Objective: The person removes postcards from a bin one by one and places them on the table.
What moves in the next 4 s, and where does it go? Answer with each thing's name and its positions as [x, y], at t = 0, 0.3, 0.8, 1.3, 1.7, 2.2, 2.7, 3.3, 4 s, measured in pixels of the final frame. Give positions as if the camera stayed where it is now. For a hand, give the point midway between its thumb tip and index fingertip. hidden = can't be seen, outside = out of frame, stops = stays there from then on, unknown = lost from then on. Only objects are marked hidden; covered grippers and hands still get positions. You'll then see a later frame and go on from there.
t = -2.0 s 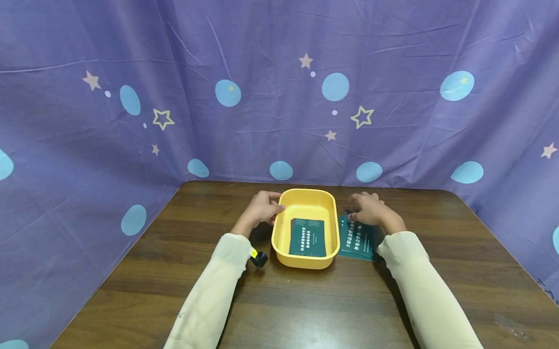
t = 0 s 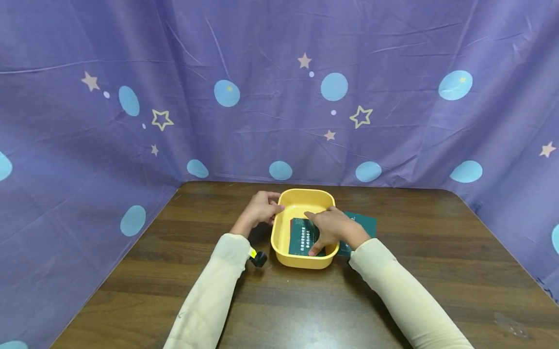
teal postcard with two columns of small white text: [307, 238] [307, 234] [304, 229] [305, 224] [312, 211] [338, 200] [361, 204] [360, 227] [359, 233]
right hand: [299, 232] [298, 230] [297, 216] [302, 201] [314, 187] [340, 174] [365, 180] [358, 204] [350, 218]

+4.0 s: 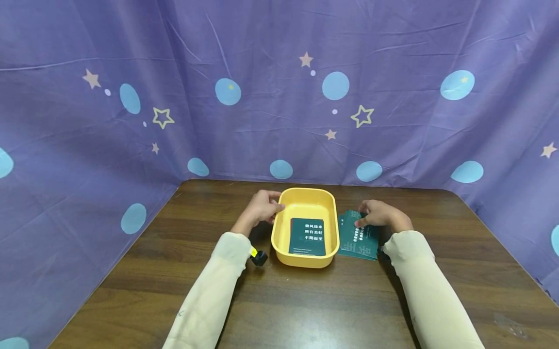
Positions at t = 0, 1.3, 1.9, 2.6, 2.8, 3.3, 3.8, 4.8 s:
teal postcard with three rows of white text: [307, 237] [307, 237] [307, 237] [307, 237] [307, 237] [308, 236] [308, 234] [306, 223]
right hand: [350, 217] [339, 203] [308, 205] [298, 229] [300, 233] [299, 232] [298, 231] [302, 199]

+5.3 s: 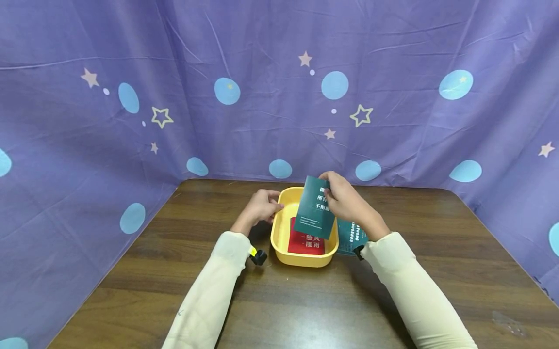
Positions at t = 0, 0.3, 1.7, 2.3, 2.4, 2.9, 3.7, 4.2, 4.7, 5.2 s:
teal postcard with three rows of white text: [316, 207] [330, 199] [362, 220] [358, 229] [358, 230] stops
right hand: [316, 184] [331, 175] [358, 198] [344, 215] [343, 217] [343, 220] [329, 196] [304, 202] [296, 222] [297, 232]

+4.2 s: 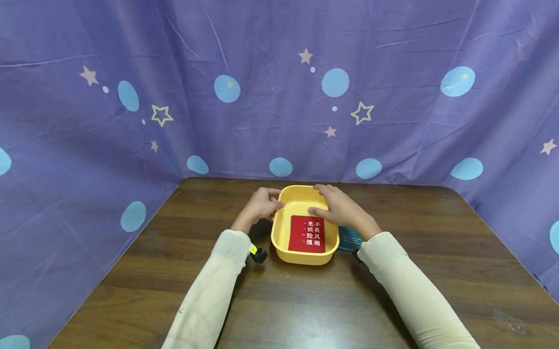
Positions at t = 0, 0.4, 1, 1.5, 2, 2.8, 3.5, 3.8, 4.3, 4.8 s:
red postcard with upright white characters: [307, 234] [307, 234] [307, 234] [307, 234] [306, 229] [310, 214] [338, 191] [353, 189] [367, 198] [360, 222]
right hand: [305, 200] [296, 221] [297, 230] [297, 230] [299, 220] [311, 192] [343, 170] [360, 166] [372, 175] [357, 200]

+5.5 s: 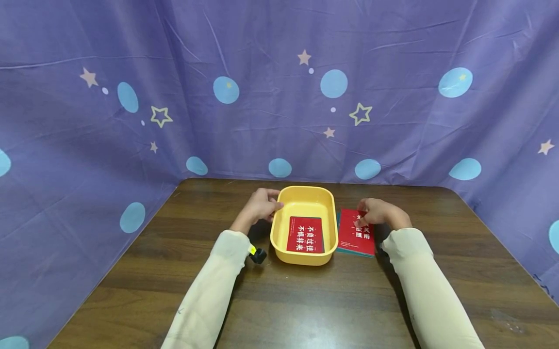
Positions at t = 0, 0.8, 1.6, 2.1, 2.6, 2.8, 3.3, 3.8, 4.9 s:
red postcard with sideways white characters: [306, 235] [306, 235] [306, 235] [306, 235] [305, 235] [306, 234] [305, 232] [303, 226] [314, 206]
right hand: [351, 219] [346, 208] [307, 197] [297, 219] [298, 230] [298, 231] [297, 228] [298, 211] [316, 184]

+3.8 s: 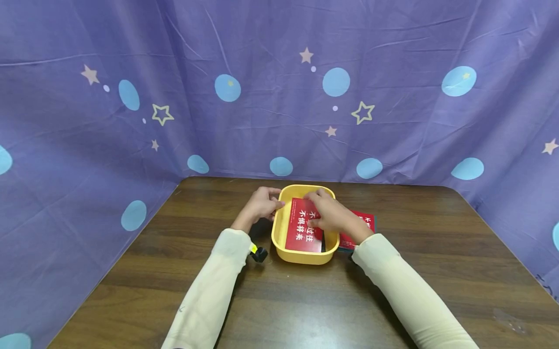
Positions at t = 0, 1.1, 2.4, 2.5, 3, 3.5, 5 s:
red postcard with sideways white characters: [305, 225] [317, 205] [363, 192] [365, 195] [365, 207] [360, 224] [357, 231]
right hand: [299, 210] [318, 183] [369, 168] [370, 170] [365, 186] [359, 204] [345, 215]

